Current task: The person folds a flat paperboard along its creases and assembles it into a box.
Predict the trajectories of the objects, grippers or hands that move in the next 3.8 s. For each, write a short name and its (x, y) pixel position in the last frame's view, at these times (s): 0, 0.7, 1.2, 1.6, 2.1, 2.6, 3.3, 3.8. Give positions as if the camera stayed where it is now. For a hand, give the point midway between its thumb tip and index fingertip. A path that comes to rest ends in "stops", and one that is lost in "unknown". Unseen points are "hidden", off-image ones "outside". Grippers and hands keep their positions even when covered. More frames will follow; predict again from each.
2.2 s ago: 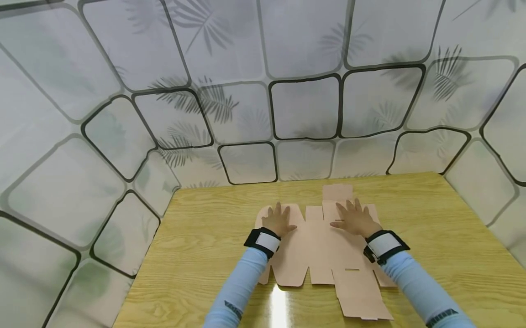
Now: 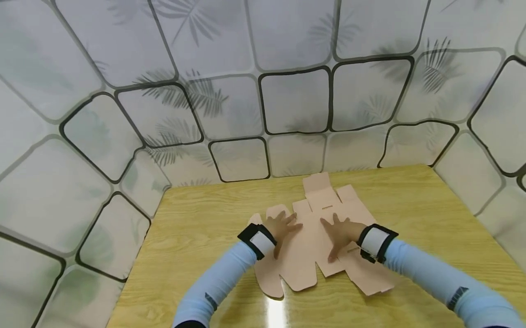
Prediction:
left hand: (290, 240) (295, 250) (294, 250) (302, 257) (315, 263) (308, 263) stops
right hand: (324, 238) (319, 230) (322, 239) (325, 237) (324, 232) (318, 229) (310, 225) (295, 191)

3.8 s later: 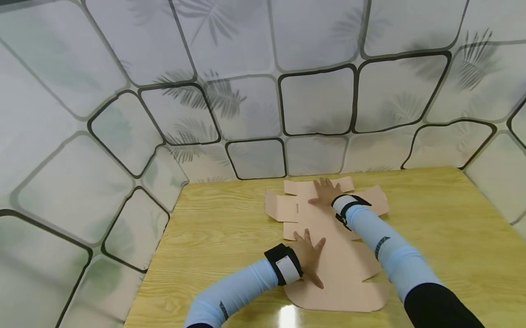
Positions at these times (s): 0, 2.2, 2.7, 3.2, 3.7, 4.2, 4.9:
left hand: (324, 262) (284, 191) (297, 195) (298, 193) (284, 215) (296, 233) (294, 222)

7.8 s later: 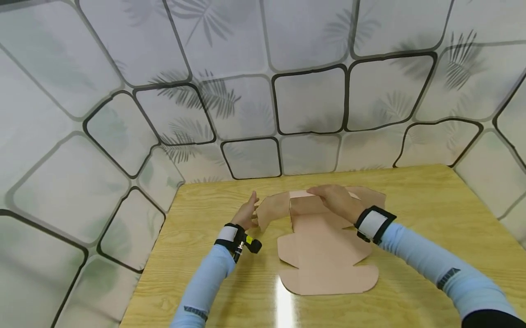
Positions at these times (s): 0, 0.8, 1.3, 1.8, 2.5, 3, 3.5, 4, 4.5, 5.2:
left hand: (258, 191) (276, 210) (277, 222) (289, 220) (291, 207) (288, 204) (288, 205) (291, 215) (292, 217) (292, 210)
right hand: (313, 194) (314, 198) (314, 202) (313, 202) (312, 203) (311, 202) (311, 202) (311, 207) (313, 212) (312, 205)

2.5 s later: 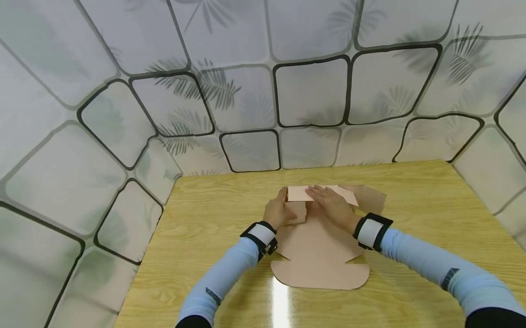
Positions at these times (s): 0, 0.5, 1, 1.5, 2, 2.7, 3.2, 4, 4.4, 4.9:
left hand: (290, 201) (287, 198) (287, 199) (290, 209) (292, 212) (292, 204) (294, 192) (292, 187) stops
right hand: (311, 197) (311, 196) (310, 196) (311, 202) (313, 207) (312, 200) (318, 187) (325, 184) (342, 197) (334, 211)

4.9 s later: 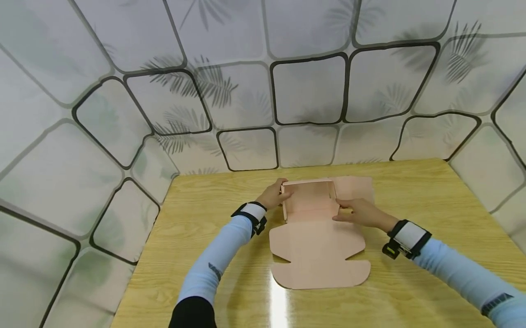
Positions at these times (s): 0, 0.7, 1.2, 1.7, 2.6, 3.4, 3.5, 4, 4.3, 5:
right hand: (332, 209) (329, 214) (362, 159) (341, 183) (328, 190) (329, 190) (328, 191) (330, 191) (331, 191) (329, 187)

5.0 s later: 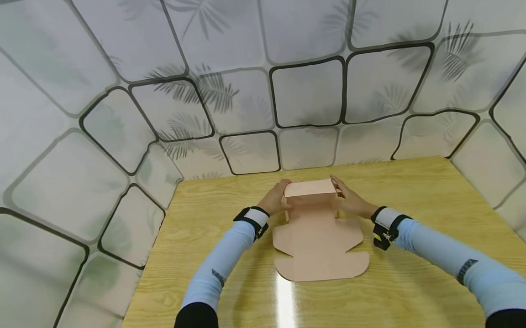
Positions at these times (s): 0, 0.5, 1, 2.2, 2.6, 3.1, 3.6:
brown paperboard box blank: (316, 226) (317, 226) (316, 226) (318, 230) (317, 229) (306, 212) (306, 202)
left hand: (293, 193) (296, 196) (297, 200) (308, 265) (297, 260) (270, 197) (282, 167)
right hand: (330, 188) (329, 182) (330, 190) (318, 186) (322, 189) (337, 204) (330, 237)

